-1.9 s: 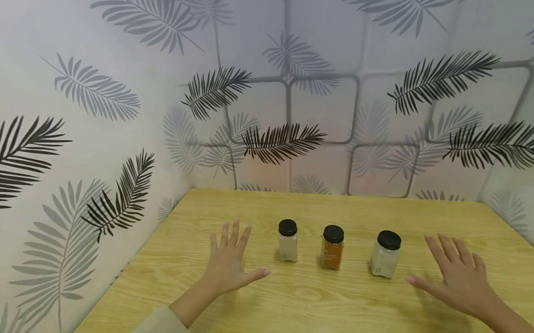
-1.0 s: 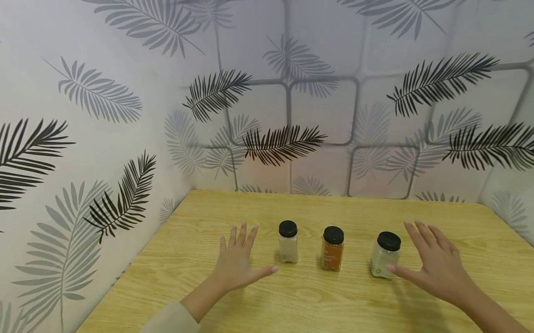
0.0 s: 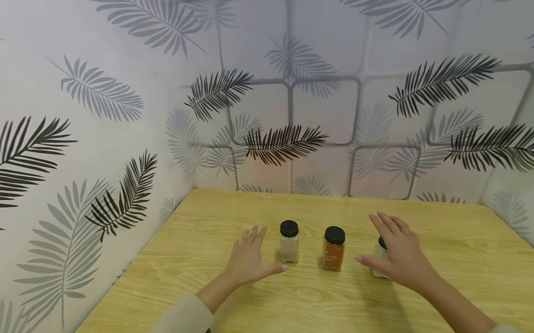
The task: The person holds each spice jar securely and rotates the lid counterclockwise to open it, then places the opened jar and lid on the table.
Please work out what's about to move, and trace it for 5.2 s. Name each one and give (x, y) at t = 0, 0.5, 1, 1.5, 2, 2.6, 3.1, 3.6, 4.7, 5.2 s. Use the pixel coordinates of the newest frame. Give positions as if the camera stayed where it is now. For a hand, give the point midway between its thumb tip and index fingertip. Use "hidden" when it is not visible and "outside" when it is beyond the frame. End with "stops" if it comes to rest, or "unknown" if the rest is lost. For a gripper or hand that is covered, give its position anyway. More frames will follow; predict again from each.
left hand: (277, 238) (277, 237) (282, 236) (285, 233) (288, 231) stops
right hand: (356, 230) (337, 231) (322, 227) (309, 224) (294, 222) (285, 220) (284, 221) stops

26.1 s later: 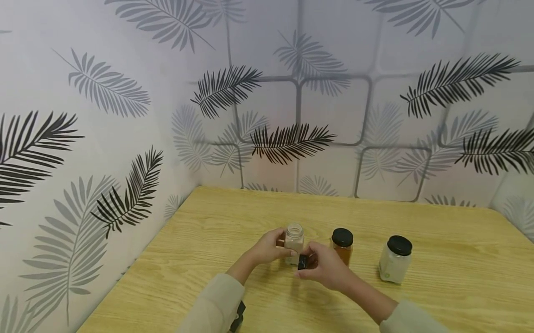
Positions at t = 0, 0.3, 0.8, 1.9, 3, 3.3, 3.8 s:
black round spice jar lid: (303, 263) (302, 269) (297, 276) (295, 288) stops
right hand: (296, 258) (297, 263) (292, 268) (292, 278) (298, 284) (298, 281) (310, 265)

